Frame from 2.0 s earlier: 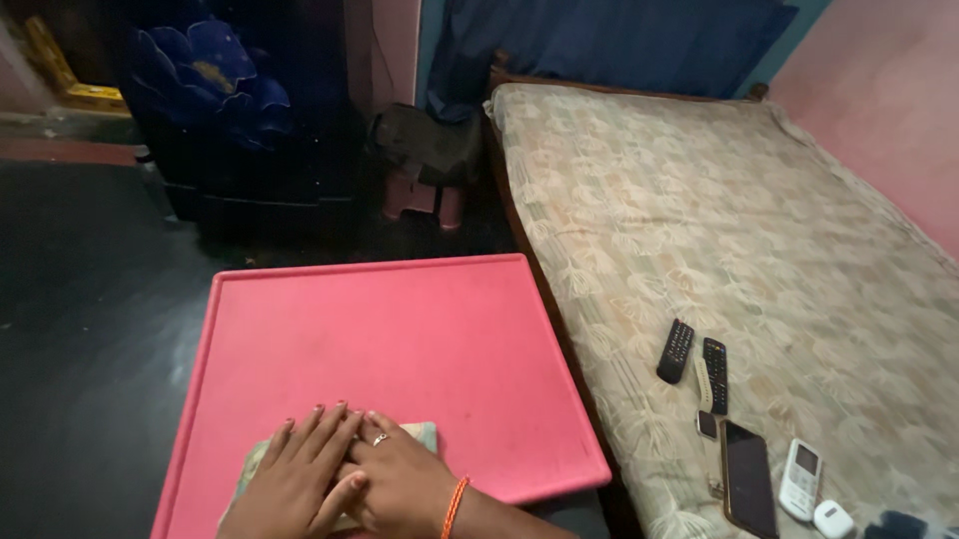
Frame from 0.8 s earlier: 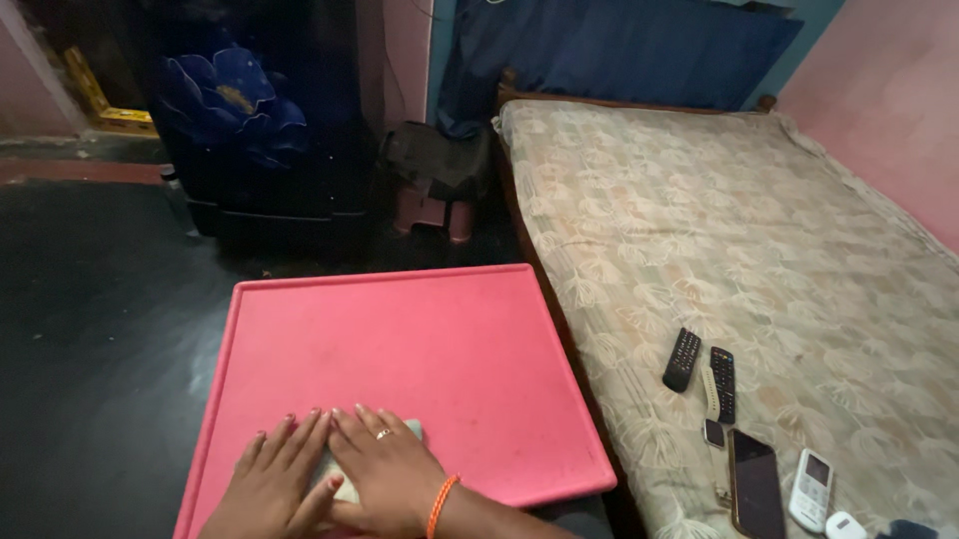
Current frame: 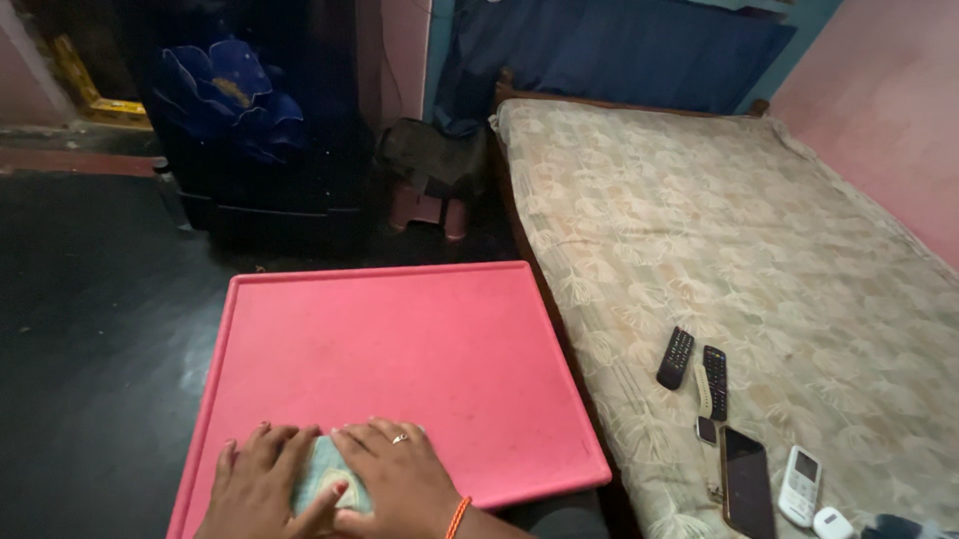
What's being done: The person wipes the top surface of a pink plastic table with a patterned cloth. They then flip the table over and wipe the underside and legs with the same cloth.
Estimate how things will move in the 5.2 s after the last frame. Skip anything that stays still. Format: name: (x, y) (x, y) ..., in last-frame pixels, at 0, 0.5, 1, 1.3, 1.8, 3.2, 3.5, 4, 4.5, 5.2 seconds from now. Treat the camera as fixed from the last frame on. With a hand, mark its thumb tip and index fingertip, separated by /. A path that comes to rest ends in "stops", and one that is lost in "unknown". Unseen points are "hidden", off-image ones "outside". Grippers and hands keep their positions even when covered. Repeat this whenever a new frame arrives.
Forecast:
blue and cream patterned cloth: (327, 479) (313, 488) (317, 506) (320, 511) (336, 525) outside (355, 531) (451, 485) (321, 498) (276, 508)
left hand: (333, 490)/(309, 421) (266, 500)/(259, 480) (273, 505)/(253, 468) (312, 536)/(316, 455) (318, 528)/(332, 491) outside/(259, 531) outside/(359, 500) (446, 532)/(443, 445) outside/(301, 455) (249, 510)/(260, 477)
right hand: (335, 517)/(339, 429) (385, 467)/(378, 445) (384, 498)/(379, 454) (342, 530)/(336, 454) (370, 525)/(351, 487) outside/(279, 535) outside/(374, 507) (482, 509)/(471, 457) (344, 535)/(337, 458) (304, 533)/(275, 488)

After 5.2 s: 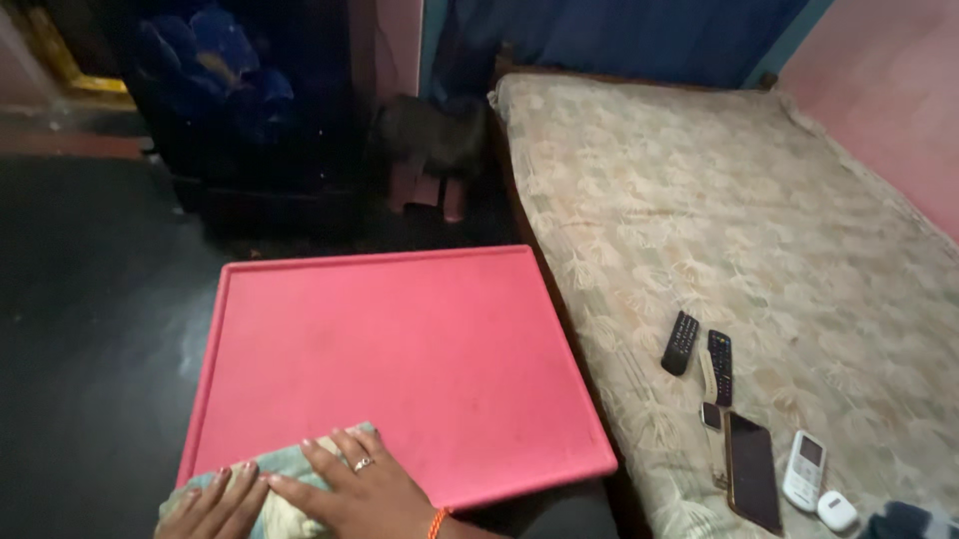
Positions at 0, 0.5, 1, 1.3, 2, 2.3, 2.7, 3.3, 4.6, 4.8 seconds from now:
blue and cream patterned cloth: (277, 491) (348, 501) (351, 515) (278, 524) (405, 521) (533, 490) (573, 482) (561, 448) (270, 346) (259, 391)
left hand: (250, 492)/(261, 460) (336, 502)/(341, 490) (334, 506)/(343, 499) (236, 514)/(246, 496) outside/(382, 505) (517, 521)/(507, 507) (570, 511)/(560, 483) (553, 487)/(552, 421) (242, 378)/(256, 329) (217, 446)/(226, 384)
right hand: (306, 518)/(276, 474) (388, 518)/(360, 499) (382, 530)/(365, 506) (290, 538)/(273, 519) (458, 524)/(427, 506) (592, 494)/(546, 462) (639, 489)/(591, 447) (605, 446)/(577, 413) (314, 334)/(303, 325) (294, 375)/(279, 362)

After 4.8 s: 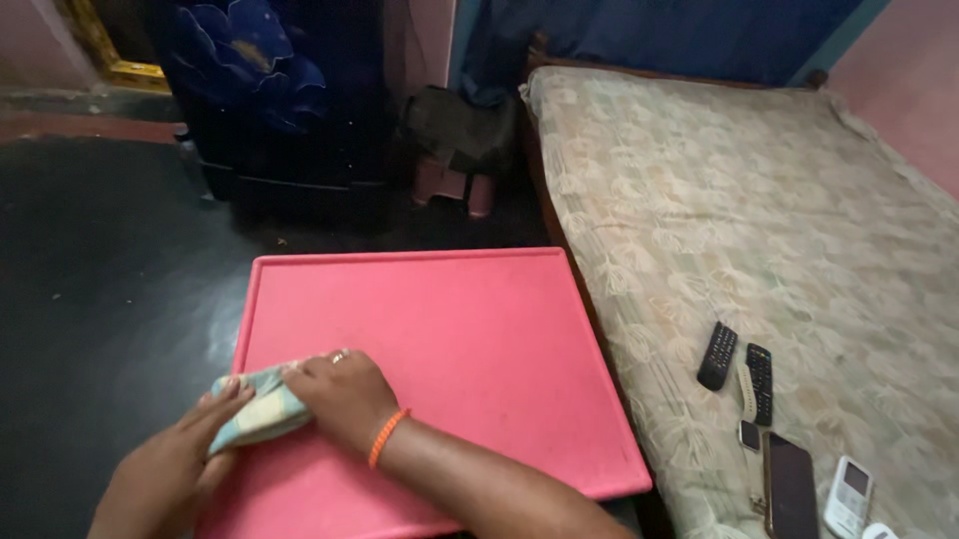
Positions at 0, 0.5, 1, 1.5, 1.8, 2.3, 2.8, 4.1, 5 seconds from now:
blue and cream patterned cloth: (270, 404) (274, 508) (322, 531) (446, 522) (459, 519) (397, 469) (424, 470) (393, 464) (383, 474)
left hand: (227, 460)/(237, 394) (271, 506)/(270, 469) (368, 487)/(354, 480) (406, 535)/(412, 505) (414, 537)/(424, 485) (335, 440)/(323, 414) (378, 471)/(366, 433) (374, 458)/(365, 427) (337, 452)/(382, 440)
right hand: (306, 391)/(290, 377) (318, 522)/(297, 513) outside/(359, 538) (511, 531)/(475, 517) (537, 530)/(490, 506) (489, 475)/(473, 421) (493, 456)/(483, 415) (431, 495)/(430, 423) (402, 538)/(378, 449)

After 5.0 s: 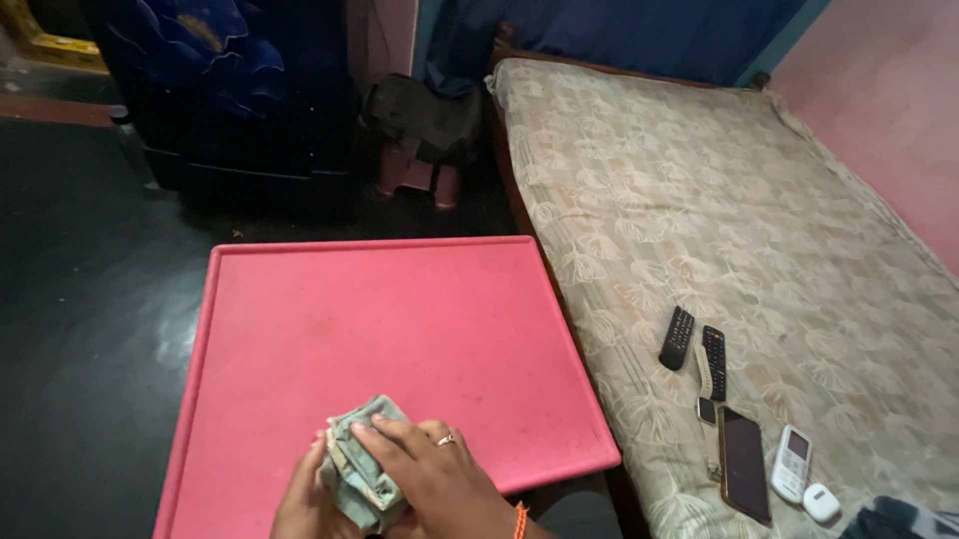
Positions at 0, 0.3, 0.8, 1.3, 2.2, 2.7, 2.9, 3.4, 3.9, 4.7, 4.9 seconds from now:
blue and cream patterned cloth: (367, 461) (358, 465) (340, 463) (328, 436) (308, 478) (211, 470) (209, 375) (248, 279) (498, 262) (585, 419) (600, 461)
left hand: (318, 441)/(363, 428) (323, 441)/(358, 429) (307, 437)/(345, 424) (286, 442)/(290, 405) (212, 427)/(217, 410) (123, 402)/(217, 382) (129, 409)/(209, 388) (227, 422)/(197, 407) (231, 431)/(197, 411) stops
right hand: (389, 522)/(365, 435) (364, 526)/(341, 439) (353, 507)/(330, 426) (344, 453)/(316, 405) (330, 485)/(304, 460) (235, 457)/(199, 437) (219, 366)/(196, 356) (272, 266)/(252, 254) (507, 260)/(501, 252) (596, 423)/(585, 394) (605, 463)/(592, 432)

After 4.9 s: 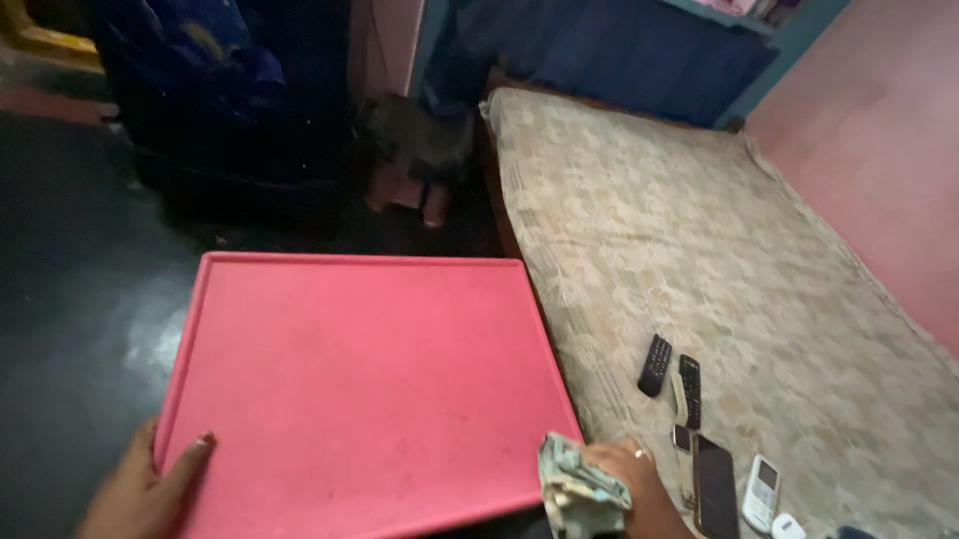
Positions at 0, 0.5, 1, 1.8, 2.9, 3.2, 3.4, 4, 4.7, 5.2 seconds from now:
blue and cream patterned cloth: (581, 488) (474, 503) outside (450, 378) (346, 478) (344, 470) (348, 484) (401, 378) (218, 321) (218, 272)
left hand: (206, 439)/(178, 424) (178, 418)/(180, 410) (128, 408)/(192, 411) (153, 424)/(159, 425) (347, 494)/(336, 422) (343, 490)/(337, 435) (352, 497)/(352, 446) (197, 414)/(127, 374) (179, 441)/(176, 426) (183, 436)/(179, 425)
right hand: (586, 490)/(574, 459) (487, 506)/(474, 492) outside (467, 385)/(464, 354) (372, 475)/(373, 391) (350, 500)/(360, 401) (343, 494)/(332, 438) (400, 386)/(408, 333) (220, 337)/(190, 308) (226, 285)/(195, 252)

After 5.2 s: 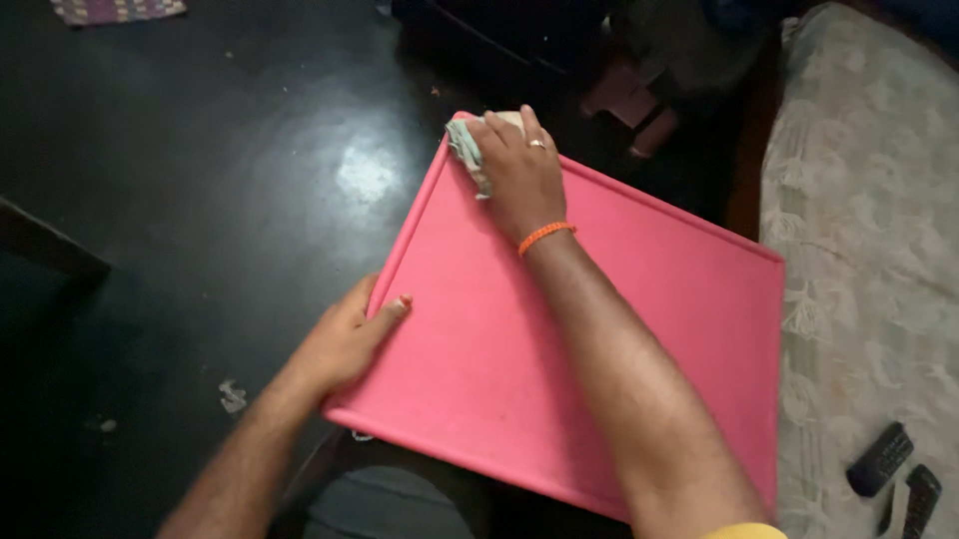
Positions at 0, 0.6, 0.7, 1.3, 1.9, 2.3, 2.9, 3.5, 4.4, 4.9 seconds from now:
blue and cream patterned cloth: (482, 147) (721, 262) (750, 285) (753, 411) (672, 523) (447, 389) (513, 351) (529, 342) (492, 249) (483, 268)
left hand: (405, 299)/(397, 280) (406, 300)/(401, 284) (408, 301)/(402, 284) (412, 310)/(399, 292) (413, 302)/(404, 289) (401, 282)/(405, 272) (353, 314)/(362, 313) (385, 251)/(386, 247) (342, 242)/(379, 257) (357, 244)/(403, 264)
right hand: (483, 163)/(474, 117) (704, 276)/(716, 237) (731, 296)/(746, 259) (739, 440)/(748, 386) outside/(651, 499) (439, 445)/(426, 380) (516, 386)/(510, 328) (530, 361)/(540, 322) (467, 292)/(475, 225) (456, 307)/(474, 239)

